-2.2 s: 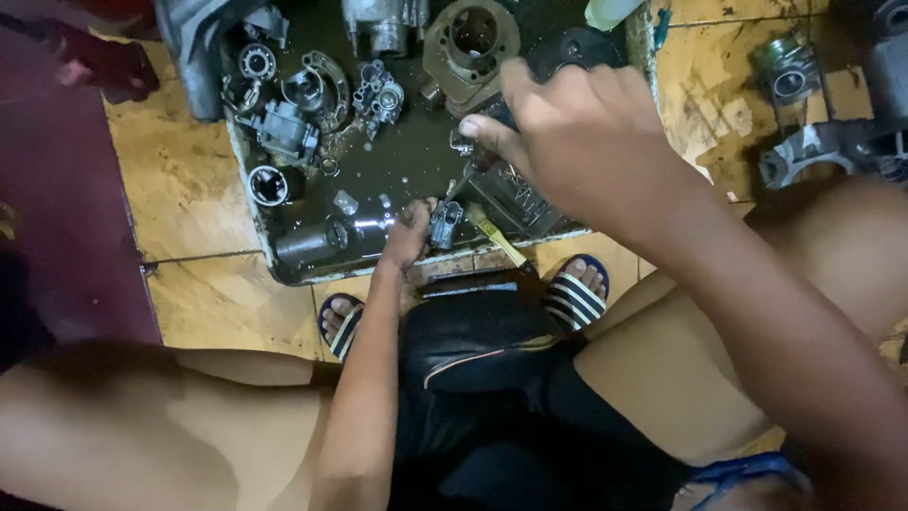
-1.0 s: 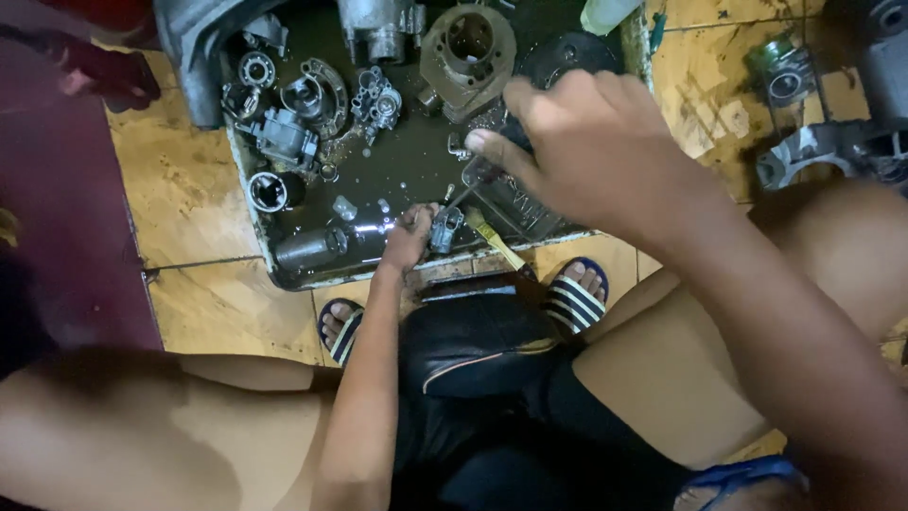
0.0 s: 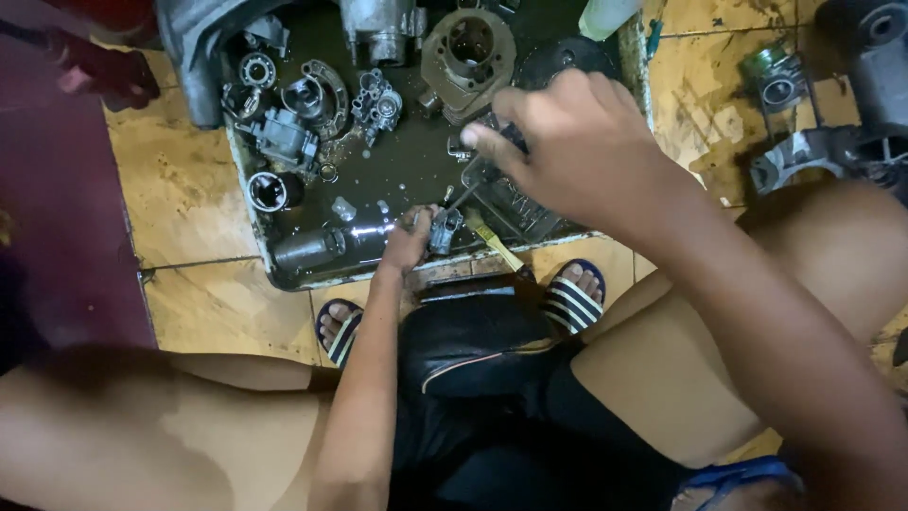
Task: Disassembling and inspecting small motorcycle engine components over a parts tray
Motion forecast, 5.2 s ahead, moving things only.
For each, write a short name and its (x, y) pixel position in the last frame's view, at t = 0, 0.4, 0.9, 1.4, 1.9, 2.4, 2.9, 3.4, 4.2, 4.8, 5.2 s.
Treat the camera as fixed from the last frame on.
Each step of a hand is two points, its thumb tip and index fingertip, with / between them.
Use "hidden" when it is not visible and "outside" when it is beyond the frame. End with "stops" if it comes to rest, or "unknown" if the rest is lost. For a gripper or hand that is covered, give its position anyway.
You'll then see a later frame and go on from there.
long screwdriver with dark red handle: (478, 182) (483, 186) (477, 182) (464, 174) (464, 176) (468, 169) (466, 163) (470, 178) (476, 188) stops
right hand: (474, 137)/(512, 119) (488, 209)/(476, 144) (478, 136)/(484, 114) (456, 147)/(506, 114) (461, 163)/(493, 126) (487, 162)/(485, 138) (457, 180)/(456, 129) (463, 149)/(500, 97) (464, 156)/(489, 140) (485, 188)/(489, 159) (481, 157)/(512, 133)

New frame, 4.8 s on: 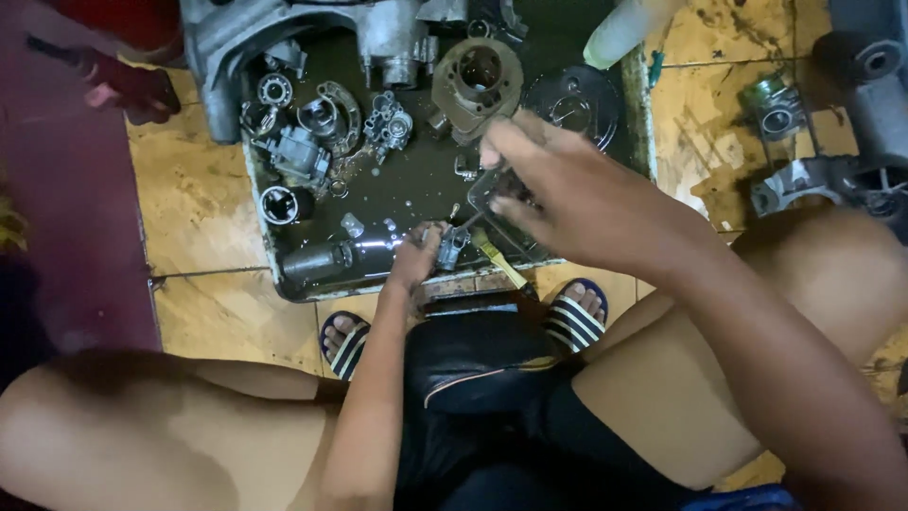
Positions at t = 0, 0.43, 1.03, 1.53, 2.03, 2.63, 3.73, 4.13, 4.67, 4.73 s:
left hand: (437, 227)/(445, 230) (437, 225)/(447, 231) (437, 228)/(426, 225) (437, 228)/(443, 231) (436, 228)/(447, 236) (432, 226)/(444, 229) (432, 226)/(438, 227) (430, 228)/(436, 228) (430, 228)/(441, 233) (431, 228)/(441, 239)
right hand: (490, 208)/(495, 180) (487, 178)/(517, 156) (479, 176)/(521, 133) (497, 211)/(473, 171) (472, 217)/(480, 171) (463, 225)/(478, 182) (472, 210)/(511, 175) (471, 220)/(509, 172) (468, 206)/(494, 184) (459, 210)/(487, 185)

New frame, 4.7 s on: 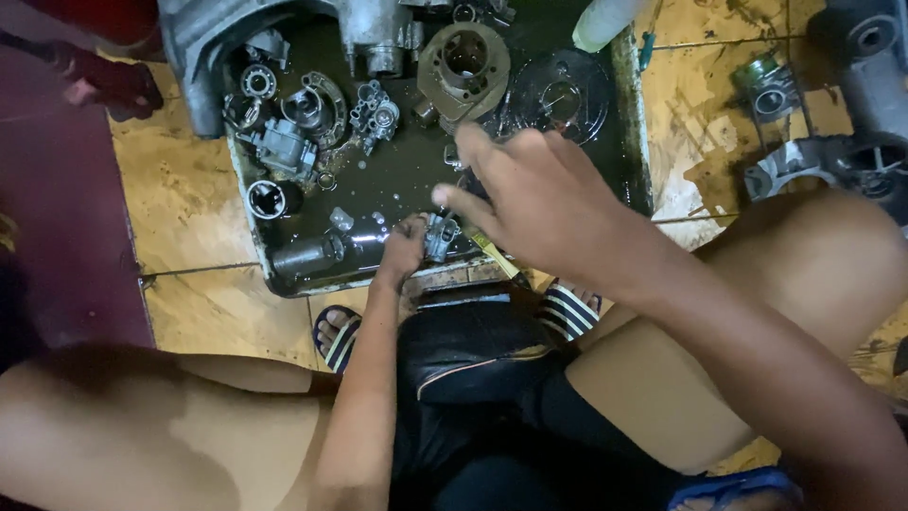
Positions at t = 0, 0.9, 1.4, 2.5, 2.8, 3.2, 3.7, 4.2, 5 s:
long screwdriver with dark red handle: (463, 189) (460, 205) (459, 197) (463, 203) (463, 227) (468, 214) (464, 211) (477, 208) (487, 205)
left hand: (422, 218)/(433, 229) (425, 217)/(425, 216) (424, 213)/(430, 216) (421, 217)/(420, 215) (421, 216)/(428, 217) (425, 215)/(424, 213) (431, 214)/(428, 213) (423, 214)/(425, 215) (422, 223)/(436, 217)
right hand: (440, 196)/(469, 170) (479, 228)/(453, 209) (476, 213)/(459, 196) (479, 217)/(486, 199) (497, 238)/(471, 228) (472, 232)/(488, 210) (493, 217)/(480, 198) (506, 223)/(497, 177) (519, 224)/(503, 191)

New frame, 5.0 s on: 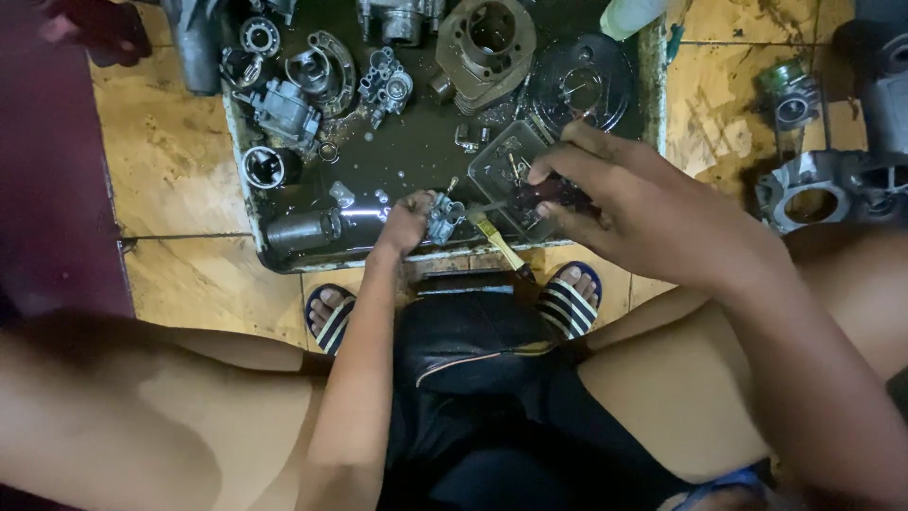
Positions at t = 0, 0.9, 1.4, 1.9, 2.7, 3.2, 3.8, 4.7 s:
long screwdriver with dark red handle: (516, 197) (512, 196) (506, 199) (502, 210) (616, 144) (648, 133) (587, 152) (619, 83)
small silver carburetor body: (444, 217) (446, 217) (445, 218) (448, 220) (442, 220) (439, 214) (439, 219) (440, 73)
left hand: (427, 206)/(441, 200) (431, 193)/(436, 196) (429, 195)/(430, 194) (436, 195)/(446, 213) (422, 201)/(428, 202) (411, 206)/(411, 208) (412, 203)/(419, 219) (379, 56)/(420, 66)
right hand: (551, 221)/(535, 184) (547, 221)/(535, 189) (546, 216)/(535, 187) (535, 226)/(521, 206) (689, 111)/(664, 131) (708, 169)/(710, 162) (595, 232)/(612, 200) (453, 124)/outside

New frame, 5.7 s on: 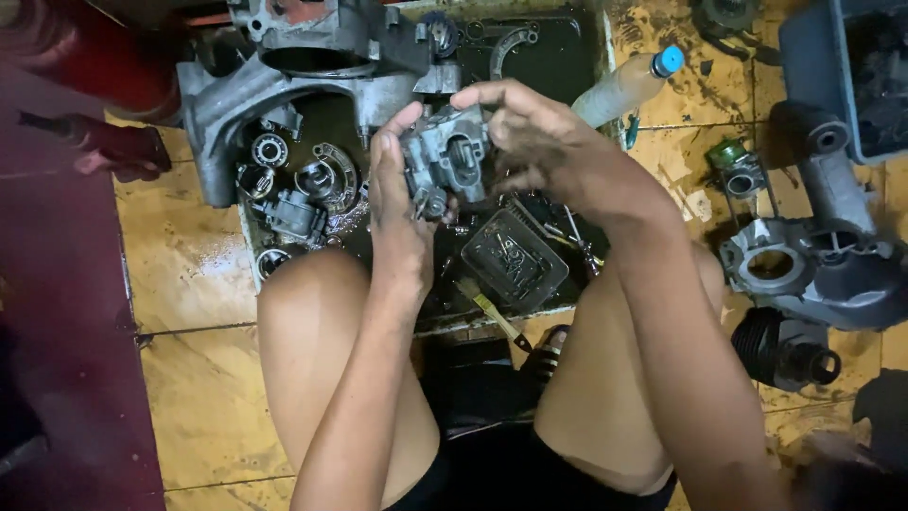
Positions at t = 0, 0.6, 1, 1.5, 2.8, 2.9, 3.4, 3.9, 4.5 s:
small silver carburetor body: (447, 160) (441, 177) (441, 198) (447, 214) (439, 252) (443, 256) (398, 245) (395, 231) (397, 231)
left hand: (383, 140)/(421, 110) (390, 155)/(420, 133) (391, 160)/(432, 178) (391, 182)/(429, 185) (407, 244)/(431, 273) (426, 253)/(427, 268) (369, 268)/(364, 273) (374, 261)/(364, 274) (373, 280)/(366, 287)
right hand: (486, 126)/(453, 105) (464, 181)/(449, 133) (458, 203)/(450, 162) (478, 261)/(456, 182) (428, 270)/(425, 241) (457, 261)/(450, 253) (404, 236)/(426, 243) (411, 242)/(418, 250) (407, 235)/(431, 218)

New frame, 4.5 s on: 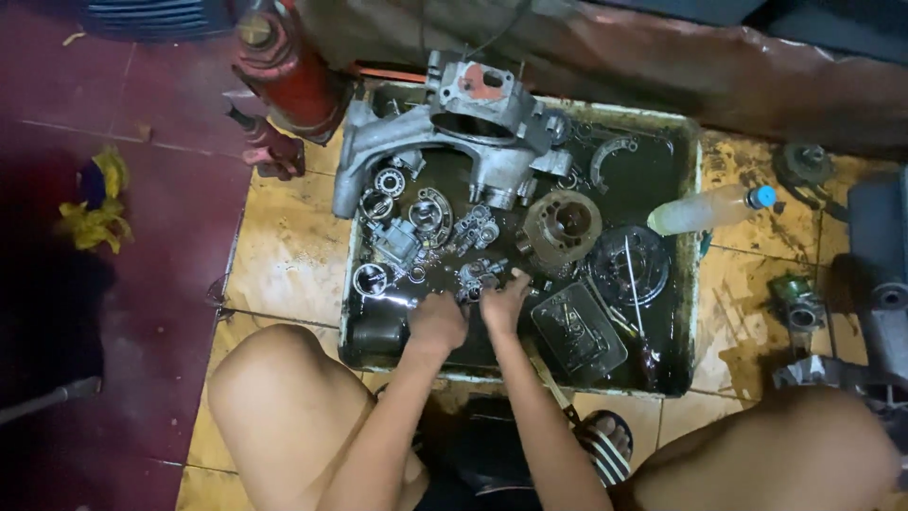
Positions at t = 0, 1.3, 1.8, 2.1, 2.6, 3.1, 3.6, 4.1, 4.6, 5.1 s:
larger gray carburetor with float bowl: (399, 244) (389, 235) (389, 239) (401, 242) (508, 265) (547, 330) (542, 319) (550, 305) (565, 307) (561, 329)
left hand: (458, 314)/(447, 319) (456, 345)/(448, 349) (459, 344)/(451, 348) (457, 346)/(448, 351) (477, 285)/(473, 288) (518, 287)/(540, 292) (516, 286)/(534, 265) (529, 285)/(521, 278) (540, 278)/(557, 271) (553, 291)/(551, 305)
right hand: (488, 283)/(512, 273) (391, 256)/(393, 222) (389, 255)/(390, 219) (403, 263)/(406, 228) (497, 286)/(523, 249) (552, 380)/(571, 325) (545, 388)/(587, 289) (538, 358)/(577, 279) (579, 350)/(575, 287) (587, 376)/(590, 309)

